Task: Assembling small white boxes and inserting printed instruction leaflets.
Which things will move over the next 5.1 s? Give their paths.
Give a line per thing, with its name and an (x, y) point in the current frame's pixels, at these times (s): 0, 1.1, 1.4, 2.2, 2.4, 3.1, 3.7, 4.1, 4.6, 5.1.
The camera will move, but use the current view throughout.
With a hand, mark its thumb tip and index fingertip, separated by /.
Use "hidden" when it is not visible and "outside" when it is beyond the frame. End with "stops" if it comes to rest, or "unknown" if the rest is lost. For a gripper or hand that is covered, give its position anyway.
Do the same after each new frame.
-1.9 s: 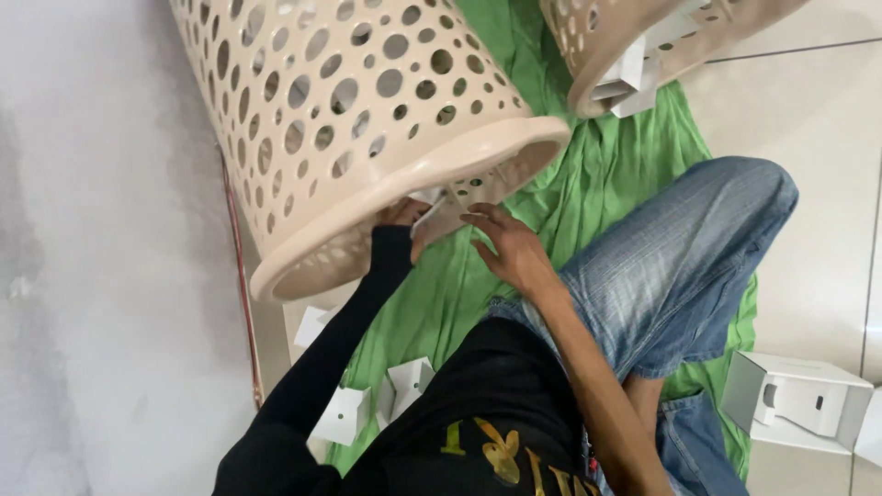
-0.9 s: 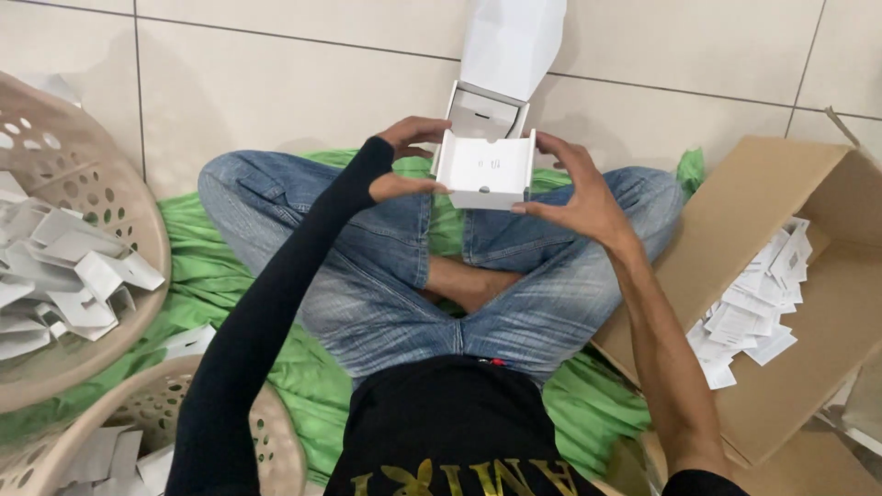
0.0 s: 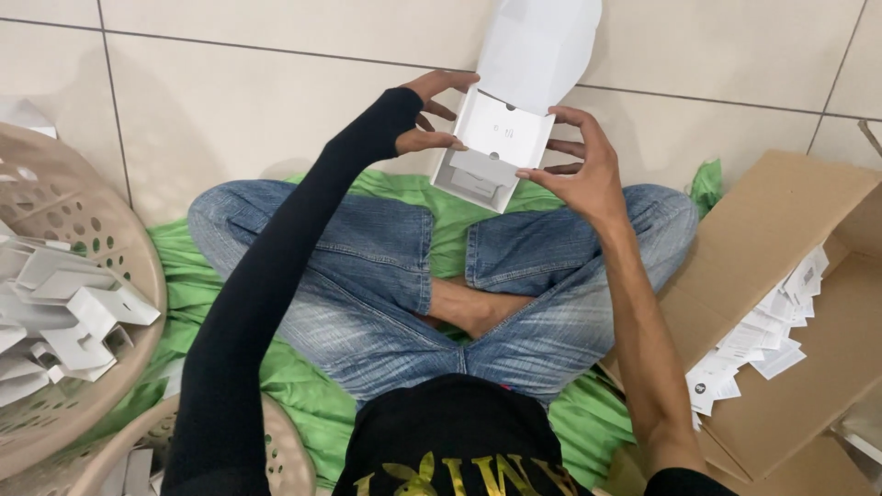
white Jio product box: (482, 163) (524, 169) (549, 198) (514, 185) (517, 180) outside hidden hidden hidden hidden
white cardboard insert with round hole: (503, 135) (510, 158) (524, 193) hidden hidden hidden hidden hidden hidden hidden
white Jio product box: hidden hidden hidden hidden hidden outside outside outside (468, 91) (478, 188)
left hand: (462, 148)/(473, 73) (500, 119)/(491, 56) (507, 170)/(503, 117) (490, 166)/(468, 118) (481, 188)/(456, 143) (541, 90)/(580, 2) outside outside (490, 41)/outside (465, 98)/(477, 96)
right hand: (516, 176)/(551, 110) (570, 120)/(599, 76) (571, 174)/(578, 132) (550, 165)/(560, 129) (547, 199)/(560, 164) (585, 108)/(643, 35) (484, 133)/(498, 77) (488, 116)/(495, 76) (509, 140)/(537, 95) (517, 254)/(510, 241)

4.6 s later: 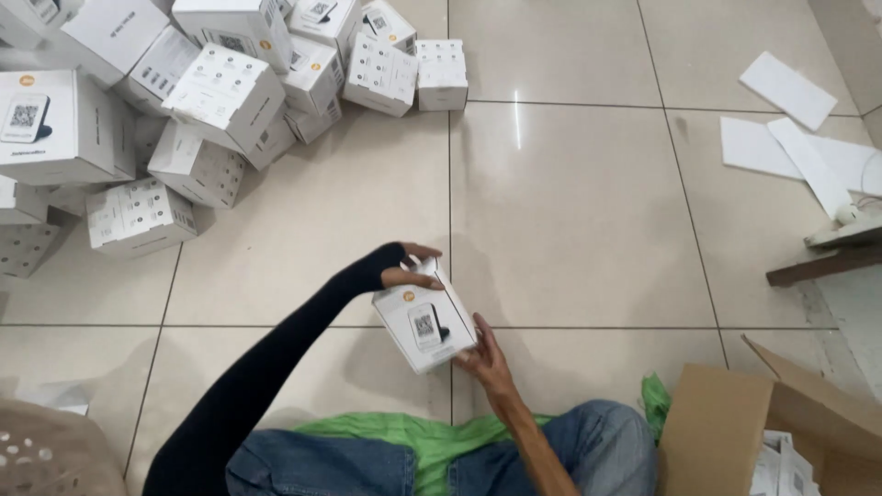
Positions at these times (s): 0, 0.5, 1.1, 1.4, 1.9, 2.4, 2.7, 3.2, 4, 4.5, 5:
white Jio product box: (426, 317) (445, 403) (433, 420) stops
printed instruction leaflets: hidden hidden hidden outside outside outside outside outside (428, 425) (419, 424) (419, 424)
left hand: (435, 289)/(436, 255) (424, 322)/(435, 317) (407, 435)/(375, 396) outside/(621, 457) outside outside outside outside (433, 420)/(436, 410) outside outside
right hand: (460, 358)/(479, 317) (482, 466)/(476, 451) outside/(557, 478) outside outside outside outside outside (517, 495)/(521, 448) outside outside

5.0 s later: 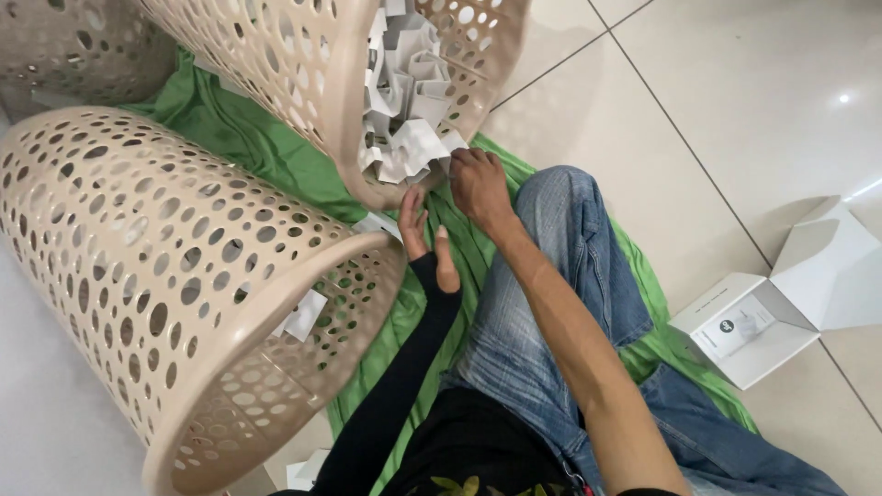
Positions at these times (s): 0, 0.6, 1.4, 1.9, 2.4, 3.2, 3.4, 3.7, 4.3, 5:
white Jio product box: (744, 329) (744, 329) (744, 329) (744, 329) (744, 329) (744, 329) (744, 329) (744, 329) (787, 346) (856, 404)
folded white cardboard divider: (452, 149) (687, 436) (740, 363) (752, 353) (763, 344) (763, 344) (763, 344) (763, 344) hidden hidden
white cardboard insert with round hole: (303, 314) (303, 314) (303, 314) (303, 314) (450, 365) (743, 466) (803, 477) (849, 441) (819, 359) (823, 391)
left hand: (443, 228)/(410, 192) (746, 419)/(832, 381) (773, 353)/(800, 351) (685, 334)/(719, 314) (331, 256)/(320, 234) (690, 432)/(690, 397) (729, 425)/(779, 372) (792, 413)/(863, 378) (833, 307)/(822, 245) (845, 377)/outside
right hand: (457, 182)/(453, 163) (759, 458)/(759, 440) (815, 403)/(833, 388) (733, 313)/(729, 300) (369, 291)/(358, 277) outside outside outside outside outside

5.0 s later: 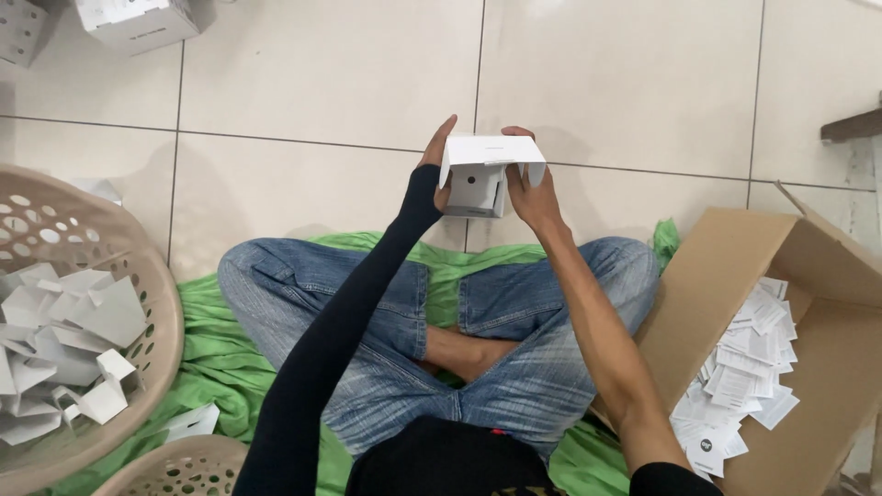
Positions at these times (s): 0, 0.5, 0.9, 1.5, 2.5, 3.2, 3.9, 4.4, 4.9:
white Jio product box: (481, 176) (474, 186) (476, 208) (516, 139) hidden hidden hidden hidden hidden
white Jio product box: hidden hidden hidden hidden outside outside outside outside (423, 133)
left hand: (455, 171)/(448, 117) (412, 169)/(413, 138) (457, 250)/(428, 208) (474, 191)/(485, 142) (337, 31)/outside (386, 56)/(375, 23) (383, 83)/(373, 57) (384, 101)/(369, 92) (411, 148)/(399, 126)
right hand: (510, 162)/(506, 133) (539, 189)/(542, 155) (495, 253)/(514, 211) (524, 197)/(532, 158) outside outside outside outside (413, 151)/(426, 75)

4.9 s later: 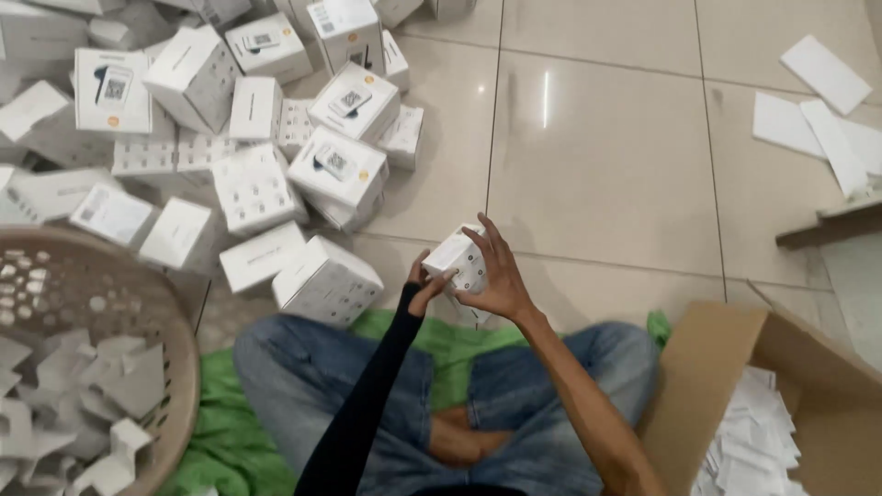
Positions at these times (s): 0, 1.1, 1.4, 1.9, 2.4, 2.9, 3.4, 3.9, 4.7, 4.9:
white Jio product box: (460, 269) (477, 308) (468, 317) (487, 305) stops
left hand: (445, 276)/(431, 253) (415, 301)/(428, 287) (438, 340)/(428, 311) (473, 328)/(446, 287) (656, 402)/(671, 363) (717, 437)/(744, 412) (702, 435)/(728, 415) outside/(807, 483) outside/(753, 494) outside
right hand: (455, 289)/(471, 226) (530, 336)/(523, 318) (535, 241)/(530, 217) (711, 386)/(723, 370) (785, 462)/(803, 455) (774, 448)/(794, 440) (780, 484)/(831, 468) outside outside outside

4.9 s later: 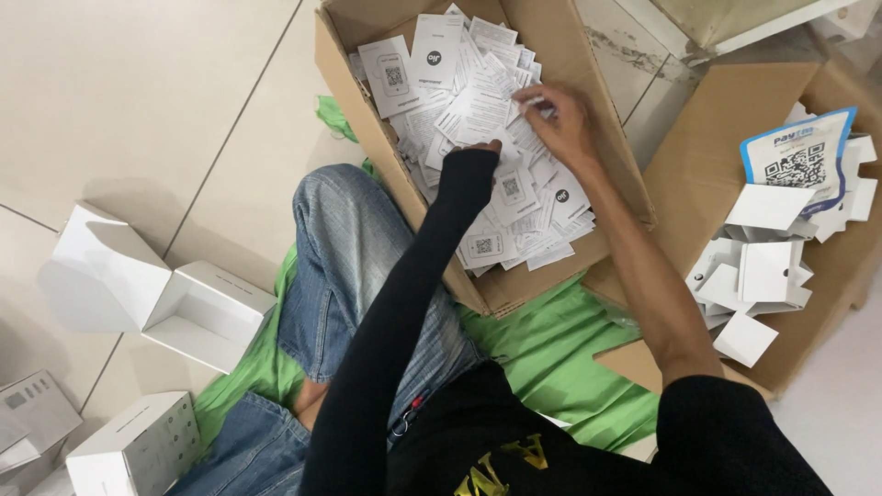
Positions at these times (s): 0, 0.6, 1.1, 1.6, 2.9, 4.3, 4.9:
printed instruction leaflets: (475, 138) (310, 269) (217, 321) (213, 325) (213, 325) hidden hidden
folded white cardboard divider: hidden hidden hidden hidden (245, 367) (214, 290) (214, 290)
left hand: (493, 178)/(493, 157) (296, 266)/(305, 248) (229, 345)/(187, 346) outside (175, 438)/(159, 423) outside outside
right hand: (515, 123)/(512, 103) (319, 259)/(310, 244) (217, 361)/(206, 361) outside (199, 387)/(171, 384) outside outside

